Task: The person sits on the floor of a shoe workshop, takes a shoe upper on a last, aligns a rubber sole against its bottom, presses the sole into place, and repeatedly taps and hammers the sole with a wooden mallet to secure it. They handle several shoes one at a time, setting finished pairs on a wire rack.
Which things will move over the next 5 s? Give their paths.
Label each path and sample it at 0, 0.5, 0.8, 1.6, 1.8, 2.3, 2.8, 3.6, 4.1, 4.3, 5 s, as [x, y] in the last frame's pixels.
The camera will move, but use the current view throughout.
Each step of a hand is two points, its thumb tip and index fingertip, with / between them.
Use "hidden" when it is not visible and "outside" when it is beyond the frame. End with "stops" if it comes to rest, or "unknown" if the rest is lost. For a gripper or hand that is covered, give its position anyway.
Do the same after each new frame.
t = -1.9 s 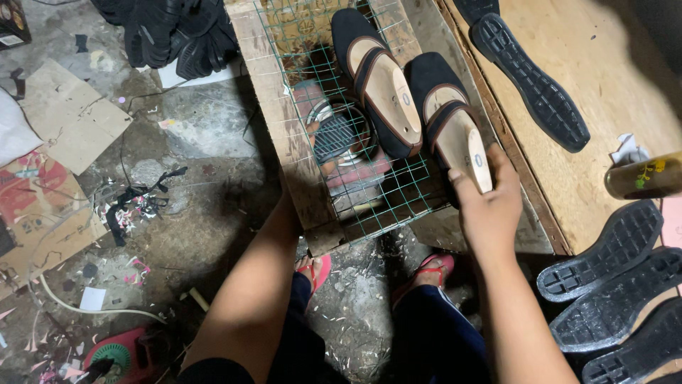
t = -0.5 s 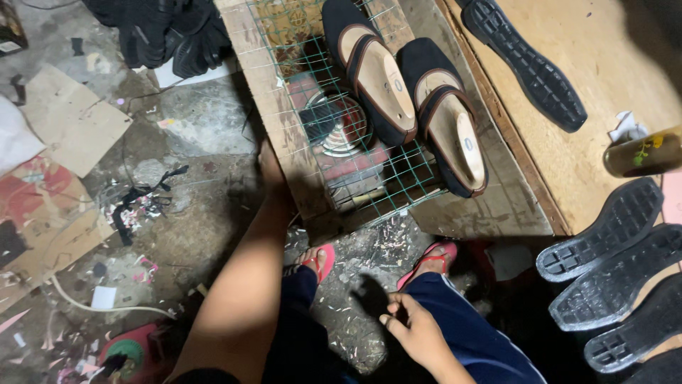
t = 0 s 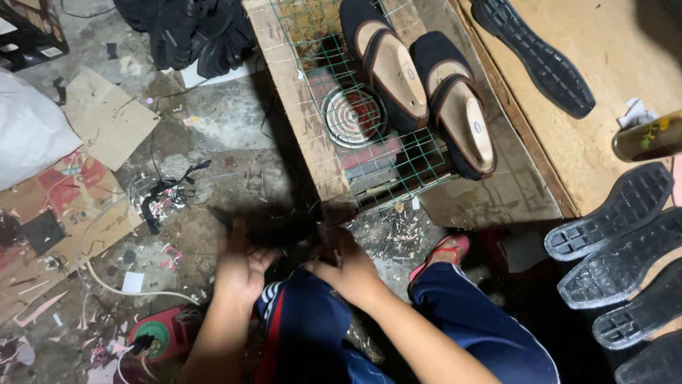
black ribbed rubber sole: [273, 230] [288, 263] [272, 227] [340, 130] [343, 128] [344, 128] [344, 125] stops
left hand: [248, 223]/[251, 220] [287, 287]/[246, 242] [269, 256]/[257, 229] [335, 148]/[316, 120] [312, 124]/[331, 113] [301, 119]/[323, 109] [303, 126]/[322, 117] [296, 128]/[325, 121] [313, 129]/[326, 119] [319, 129]/[322, 114] [322, 132]/[325, 115]
right hand: [312, 266]/[329, 231] [289, 270]/[289, 265] [295, 265]/[293, 252] [363, 210]/[384, 156] [362, 215]/[384, 158] [362, 218]/[384, 163] stops

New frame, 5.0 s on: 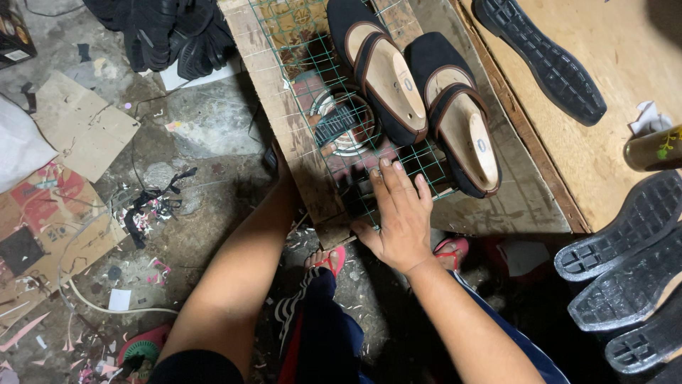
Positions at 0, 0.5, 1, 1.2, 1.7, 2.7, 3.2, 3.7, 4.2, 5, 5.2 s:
black shoe upper with brown-trimmed strap on a last: [379, 71] [379, 71] [379, 71] [379, 71] [379, 71] [379, 71] [379, 71] [379, 71] [379, 71] [376, 56] [376, 51]
black ribbed rubber sole: [334, 124] [334, 121] [343, 121] [349, 128] [343, 141] [336, 126] [350, 129] [342, 130] [337, 124] [236, 264] [293, 306]
left hand: [313, 134]/[315, 115] [318, 128]/[323, 111] [337, 118]/[342, 101] [344, 125]/[348, 104] [367, 155]/[375, 133] [367, 173]/[371, 148] [362, 141]/[350, 119] [348, 134]/[335, 118] [343, 144]/[331, 129] [222, 244]/[232, 229] [283, 334]/[296, 305]
right hand: [356, 227]/[376, 171] [356, 227]/[375, 173] [353, 231]/[374, 177] [352, 230]/[373, 180] [353, 231]/[373, 184] [352, 233]/[370, 190] [351, 232]/[368, 189] [351, 229]/[368, 186] [355, 226]/[367, 181] [389, 105]/[421, 58] [392, 74]/[411, 52]

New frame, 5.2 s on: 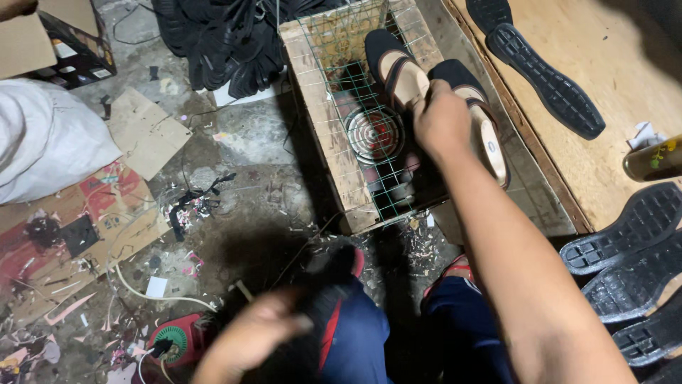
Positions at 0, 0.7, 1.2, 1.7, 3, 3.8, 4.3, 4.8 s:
black shoe upper with brown-trimmed strap on a last: [403, 80] [381, 220] [338, 278] [274, 316] [270, 317] [220, 309] [277, 304] [322, 306]
black shoe upper with brown-trimmed strap on a last: [474, 123] [474, 123] [474, 123] [469, 103] [412, 82] stops
black ribbed rubber sole: [318, 299] outside outside outside outside outside outside outside
left hand: [306, 324]/[319, 301] outside [327, 295]/[348, 268] [242, 318]/[265, 287] [243, 334]/[283, 296] [229, 356]/[235, 299] [305, 350]/[302, 325] [327, 350]/[318, 289]
right hand: [415, 100]/[433, 83] [437, 231]/[417, 226] [455, 206]/[481, 184] [471, 140]/[480, 127] [585, 303]/[588, 295] outside/[407, 377] [528, 380]/[504, 331] [501, 360]/[484, 352]

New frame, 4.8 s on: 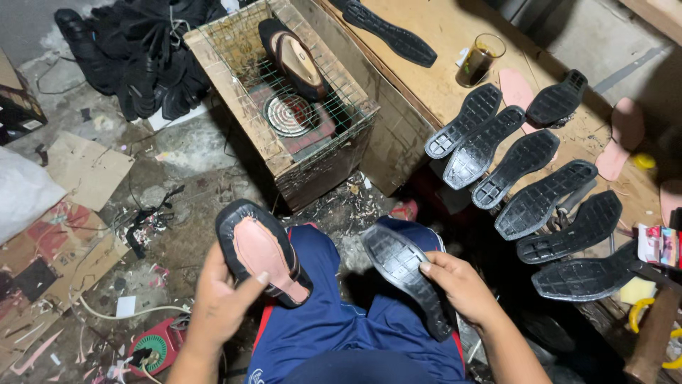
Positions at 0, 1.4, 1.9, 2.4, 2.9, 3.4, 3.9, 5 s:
black shoe upper with brown-trimmed strap on a last: [263, 253] [243, 283] [255, 278] [261, 283] [258, 288] [259, 285] [248, 263] [238, 251]
black ribbed rubber sole: [410, 277] [394, 258] [394, 258] [394, 258] [394, 258] [394, 258] [394, 258] [407, 253]
black ribbed rubber sole: hidden hidden hidden [254, 18] [253, 75] [263, 80] stops
left hand: [265, 273]/[250, 231] [258, 285]/[253, 248] [265, 290]/[263, 250] [258, 293]/[239, 261] [253, 301]/[229, 269] [255, 291]/[232, 261] [244, 272]/[236, 242] [238, 256]/[216, 222]

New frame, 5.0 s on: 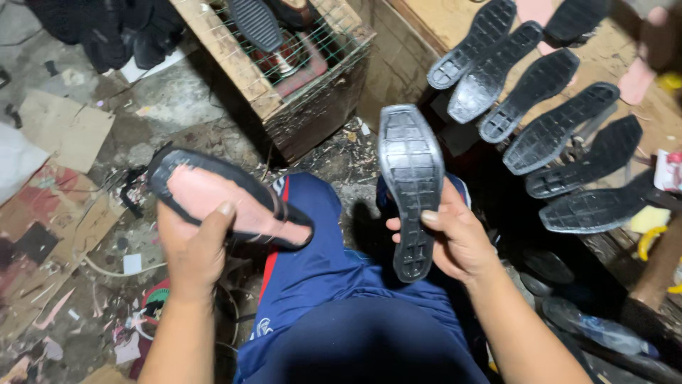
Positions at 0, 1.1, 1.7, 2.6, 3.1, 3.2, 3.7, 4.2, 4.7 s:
black shoe upper with brown-trimmed strap on a last: [229, 201] [254, 194] [261, 192] [262, 194] [266, 204] [267, 202] [359, 205] [353, 215] [355, 215]
black ribbed rubber sole: [411, 192] [283, 222] [268, 211] [264, 210] [264, 223] [264, 219] [353, 226] [350, 237] [353, 235]
left hand: [229, 206]/[202, 171] [256, 211]/[251, 138] [266, 198]/[253, 144] [262, 195]/[254, 151] [254, 200]/[248, 167] [247, 195]/[244, 168] [284, 208]/[291, 189] [293, 229]/[282, 205] [335, 242]/[310, 201]
right hand: [427, 213]/[415, 167] [328, 221]/[322, 198] [319, 217]/[313, 195] [317, 218]/[308, 195] [314, 226]/[307, 204] [317, 236]/[310, 207] [420, 251]/[421, 219] [415, 248]/[426, 218] [416, 241]/[425, 216]

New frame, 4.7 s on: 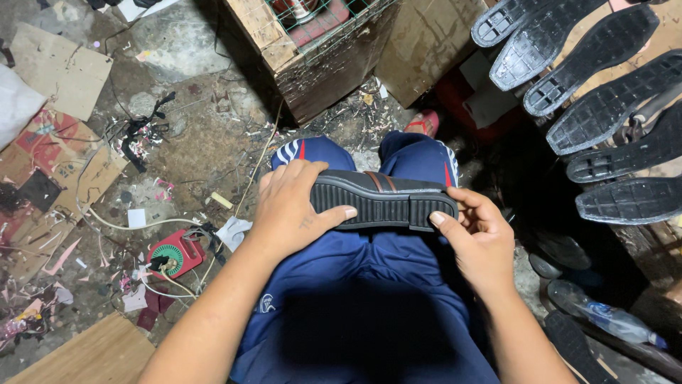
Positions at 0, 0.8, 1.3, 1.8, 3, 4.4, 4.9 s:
black shoe upper with brown-trimmed strap on a last: [373, 186] [374, 196] [400, 189] [387, 191] [393, 185] [381, 193] [324, 204]
black ribbed rubber sole: [371, 208] [372, 220] [406, 229] [400, 226] [400, 227] [387, 227] [337, 218]
left hand: [349, 214]/[325, 167] [419, 184]/[392, 199] [392, 141]/[432, 158] [392, 130]/[418, 142] [423, 220]/[411, 135] [397, 239]/[379, 156] [344, 229]/[320, 180]
right hand: [437, 218]/[449, 192] [431, 243]/[440, 208] [442, 219]/[450, 182] [428, 207]/[431, 181] [422, 202]/[428, 182] [407, 220]/[440, 176] [352, 234]/[346, 193]

